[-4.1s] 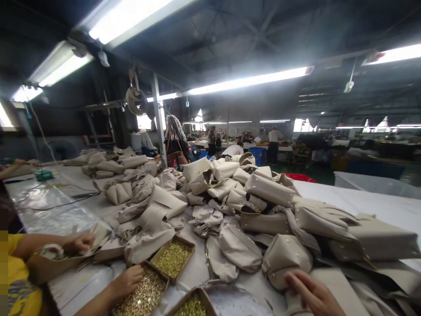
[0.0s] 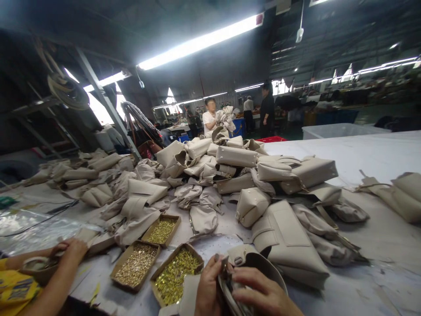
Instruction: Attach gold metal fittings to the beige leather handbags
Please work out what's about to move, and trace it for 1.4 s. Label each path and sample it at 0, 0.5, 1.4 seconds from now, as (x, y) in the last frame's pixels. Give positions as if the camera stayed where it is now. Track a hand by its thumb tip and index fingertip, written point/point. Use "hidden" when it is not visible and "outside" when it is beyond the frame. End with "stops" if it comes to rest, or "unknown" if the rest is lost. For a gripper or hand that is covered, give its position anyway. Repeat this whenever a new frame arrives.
beige leather handbag: (227, 294) (219, 292) (212, 301)
beige zippered fabric lining: (234, 294) (245, 296) (242, 303)
left hand: (225, 257)/(225, 263) (238, 272)/(236, 263) (231, 276)/(236, 274)
right hand: (246, 304)/(238, 297) (243, 258)/(237, 256) (227, 249)/(229, 255)

